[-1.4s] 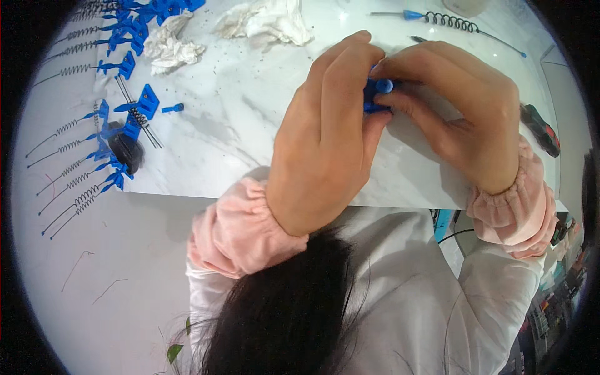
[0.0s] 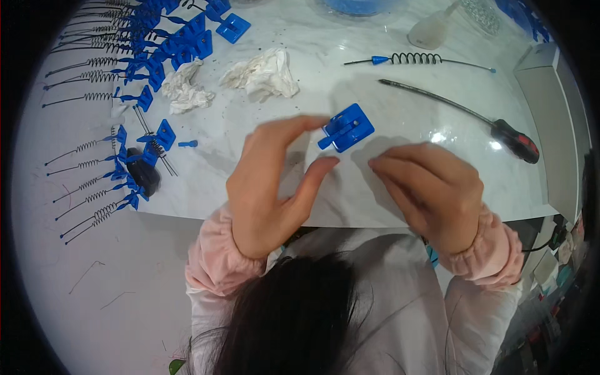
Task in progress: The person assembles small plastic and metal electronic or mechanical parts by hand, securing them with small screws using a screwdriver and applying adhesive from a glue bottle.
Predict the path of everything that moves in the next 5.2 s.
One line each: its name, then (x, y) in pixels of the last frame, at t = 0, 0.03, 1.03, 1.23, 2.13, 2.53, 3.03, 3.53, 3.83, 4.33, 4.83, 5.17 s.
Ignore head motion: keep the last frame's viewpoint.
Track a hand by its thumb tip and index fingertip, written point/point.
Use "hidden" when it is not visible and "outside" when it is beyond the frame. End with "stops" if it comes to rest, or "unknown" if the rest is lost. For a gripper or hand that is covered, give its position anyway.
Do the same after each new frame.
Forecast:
blue plastic base with swivel socket: (348, 128) (348, 128) (342, 133) (347, 131) (345, 163) (339, 165) (339, 165) (339, 165) (338, 165) (341, 170) stops
long screwdriver with black and red handle: (469, 112) (469, 112) (469, 112) (469, 112) (474, 126) (457, 153) (450, 148) (453, 149) (455, 140) (456, 142) stops
left hand: (325, 176)/(325, 140) (321, 161)/(322, 125) (344, 152)/(335, 114) (345, 151)/(336, 114) (321, 171)/(343, 140) (315, 174)/(333, 148) (317, 177)/(333, 148) (318, 176)/(331, 145) (320, 176)/(333, 143) (325, 178)/(337, 151) stops
right hand: (393, 192)/(381, 171) (392, 184)/(379, 163) (368, 149)/(368, 140) (376, 152)/(374, 141) (519, 167)/(522, 139) (511, 170)/(508, 144) (506, 163)/(502, 135) (521, 157)/(514, 122) (519, 137)/(507, 103) (524, 135)/(511, 95) (534, 138)/(520, 92) (538, 133)/(524, 83)

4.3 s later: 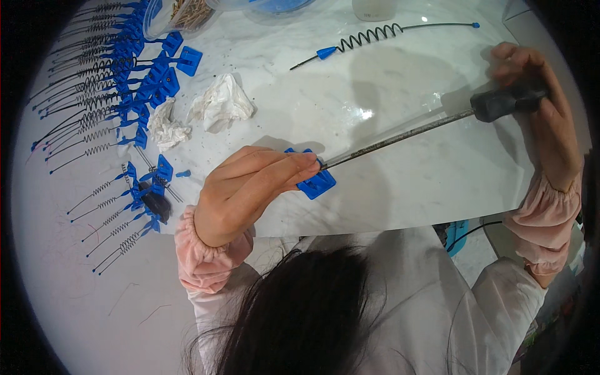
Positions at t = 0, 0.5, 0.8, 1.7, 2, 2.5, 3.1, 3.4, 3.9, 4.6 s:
right hand: (527, 102)/(503, 51) (539, 105)/(513, 45) (542, 97)/(513, 32) unknown

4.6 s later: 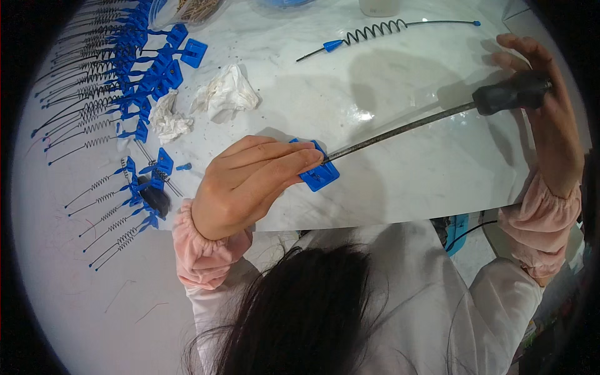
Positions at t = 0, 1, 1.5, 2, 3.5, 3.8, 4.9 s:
blue plastic base with swivel socket: (318, 170) (315, 171) (305, 152) (302, 153) (296, 147) (294, 152) (287, 144)
long screwdriver with black and red handle: (445, 114) (441, 115) (442, 124) (442, 139) (425, 173) (420, 180) (426, 164)
left hand: (303, 180)/(316, 154) (298, 180)/(315, 153) (281, 168)/(286, 141) (301, 177)/(293, 149) (302, 170)/(273, 144) (302, 173)/(277, 148) (298, 162)/(262, 137)
right hand: (526, 78)/(507, 39) (528, 107)/(513, 67) (527, 108)/(513, 98) (527, 142)/(521, 101) (486, 217)/(499, 171) (485, 222)/(492, 183) (483, 209)/(486, 176)

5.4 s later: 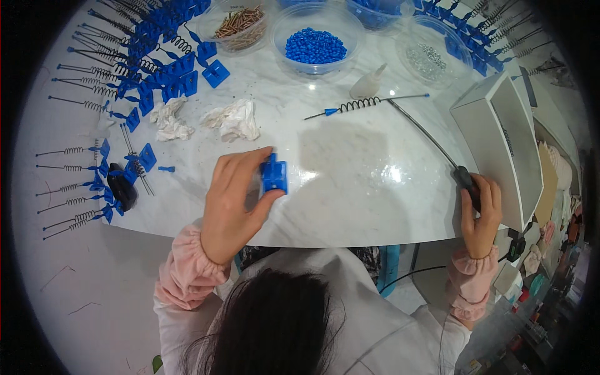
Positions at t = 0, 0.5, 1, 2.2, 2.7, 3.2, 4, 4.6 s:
blue plastic base with swivel socket: (274, 176) (320, 177) (321, 178) (332, 183) (340, 185) (339, 181) (342, 181) (338, 175)
long screwdriver with black and red handle: (442, 151) (433, 129) stops
left hand: (274, 192)/(270, 150) (324, 196)/(312, 140) (326, 201)/(304, 138) (328, 199)/(327, 153) (341, 200)/(336, 152) (336, 192)/(332, 145) (337, 193)/(335, 156) (338, 190)/(328, 152)
right hand: (468, 191)/(472, 176) (362, 185)/(361, 153) (334, 189)/(327, 155) (352, 187)/(340, 172) (355, 188)/(345, 172) (353, 183)/(344, 164) (359, 175)/(347, 165) (353, 178)/(343, 157)

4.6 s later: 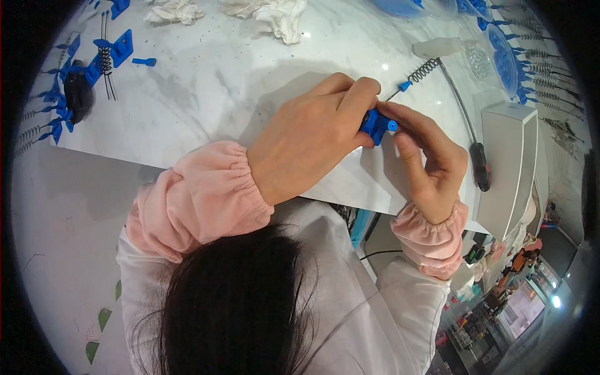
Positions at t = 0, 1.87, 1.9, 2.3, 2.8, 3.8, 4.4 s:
blue plastic base with swivel socket: (376, 125) (348, 92) stops
translucent white glue bottle: (438, 48) (440, 100) (440, 99) (442, 89) (438, 96) (443, 99) (448, 100)
left hand: (362, 140)/(373, 95) (316, 108)/(319, 85) (308, 109)/(312, 86) (250, 110)/(253, 87) (253, 112)/(258, 87) (244, 114)/(259, 88) (242, 115)/(256, 89)
right hand: (389, 133)/(388, 106) (454, 106)/(441, 83) (453, 106)/(440, 83) (462, 90)/(446, 65) (459, 95)/(446, 73) (466, 102)/(457, 75) (470, 107)/(465, 78)

